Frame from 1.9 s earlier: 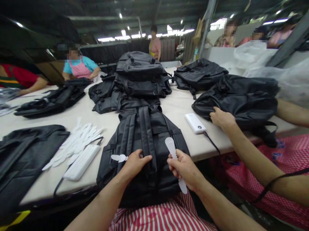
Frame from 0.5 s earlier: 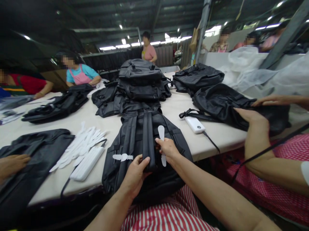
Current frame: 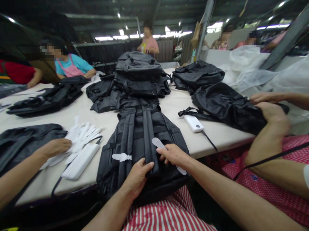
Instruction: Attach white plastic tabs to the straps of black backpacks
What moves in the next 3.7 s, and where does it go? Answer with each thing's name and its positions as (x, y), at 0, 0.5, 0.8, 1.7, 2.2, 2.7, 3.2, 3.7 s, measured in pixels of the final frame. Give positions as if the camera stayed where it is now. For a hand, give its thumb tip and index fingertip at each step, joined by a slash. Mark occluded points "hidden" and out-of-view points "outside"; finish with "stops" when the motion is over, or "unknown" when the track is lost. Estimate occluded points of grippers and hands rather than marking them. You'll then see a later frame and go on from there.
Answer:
black backpack: (143, 153) (138, 155) (134, 156) (140, 154) (140, 154) (137, 153) (142, 154) (135, 153)
white plastic tab: (168, 156) (164, 154) (164, 155) (164, 153) (164, 155) (174, 152) (172, 165) (157, 156)
left hand: (155, 162)/(155, 157) (152, 160)/(155, 160) (149, 159)/(157, 160) (150, 155)/(155, 156) (151, 153)/(155, 152) (151, 154)/(155, 158) (146, 149)/(151, 154) (150, 152)/(154, 152)
right hand: (156, 150)/(159, 155) (152, 156)/(156, 154) (152, 156)/(156, 157) (150, 147)/(154, 150) (151, 149)/(154, 152) (162, 147)/(163, 149) (162, 162)/(160, 167) (153, 155)/(150, 155)

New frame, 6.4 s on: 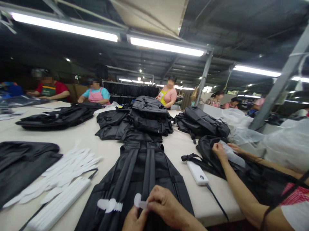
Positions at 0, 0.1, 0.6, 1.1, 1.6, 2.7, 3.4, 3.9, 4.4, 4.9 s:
left hand: (150, 204)/(150, 205) (149, 205)/(151, 206) (146, 213)/(148, 211) (139, 206)/(140, 212) (139, 205)/(138, 207) (143, 204)/(140, 210) (142, 209)/(143, 213) (141, 209)/(142, 211) (138, 204)/(136, 210) (136, 197)/(135, 201)
right hand: (149, 205)/(146, 208) (146, 206)/(142, 211) (147, 204)/(145, 205) (146, 202)/(146, 206) (145, 204)/(146, 208) (148, 203)/(148, 206) (150, 204)/(150, 211) (150, 206)/(151, 214) (150, 205)/(152, 213) (150, 205)/(150, 209)

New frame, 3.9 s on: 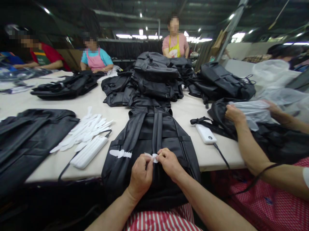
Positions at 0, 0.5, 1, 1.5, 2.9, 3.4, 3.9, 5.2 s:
white plastic tab: (153, 157) (150, 156) (148, 154) (146, 155) (136, 156) (135, 156) (138, 155) (132, 170)
left hand: (150, 159)/(151, 161) (146, 156)/(145, 159) (145, 151)/(144, 154) (143, 152)/(144, 155) (142, 152)/(142, 154) (142, 152)/(143, 155) (143, 151)/(142, 154) (143, 186)/(146, 174)
right hand: (158, 158)/(158, 162) (157, 156)/(159, 162) (157, 157)/(157, 159) (155, 157)/(154, 155) (153, 158)/(154, 163) (153, 157)/(155, 163) (155, 163)/(162, 152) (160, 158)/(163, 155)

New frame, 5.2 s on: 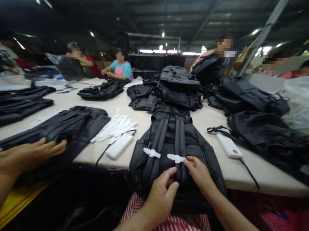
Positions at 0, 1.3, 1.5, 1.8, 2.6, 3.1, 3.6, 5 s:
black backpack: (174, 160) (174, 145) (175, 144) (174, 144) (172, 142) (173, 138) (177, 136) (175, 132)
white plastic tab: (177, 158) (218, 159) stops
left hand: (173, 181)/(174, 172) (156, 162)/(154, 156) (156, 162)/(155, 158) (148, 167)/(150, 162) (173, 185)/(177, 180) (169, 162)/(173, 157) (176, 151)/(175, 145) (182, 152)/(186, 145)
right hand: (185, 160)/(186, 158) (204, 165)/(205, 164) (199, 165)/(198, 161) (213, 177)/(209, 166) (213, 153)/(213, 149) (216, 151)/(214, 143) (207, 164)/(203, 155) (203, 147)/(198, 145)

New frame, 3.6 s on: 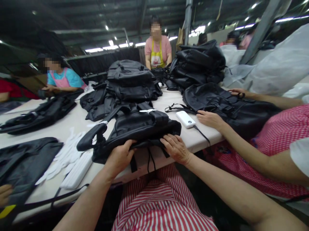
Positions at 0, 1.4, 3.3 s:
black backpack: (138, 132) (131, 126) (131, 140)
left hand: (134, 148)/(135, 142) (139, 146)/(141, 138) (134, 181)/(136, 169)
right hand: (165, 145)/(160, 139) (155, 133)/(153, 133) (171, 161)/(162, 155)

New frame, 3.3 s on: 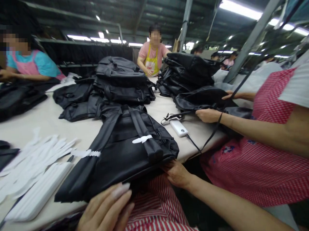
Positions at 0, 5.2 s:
black backpack: (120, 69) (80, 65)
right hand: (165, 175)/(156, 167) (88, 70)/(96, 78)

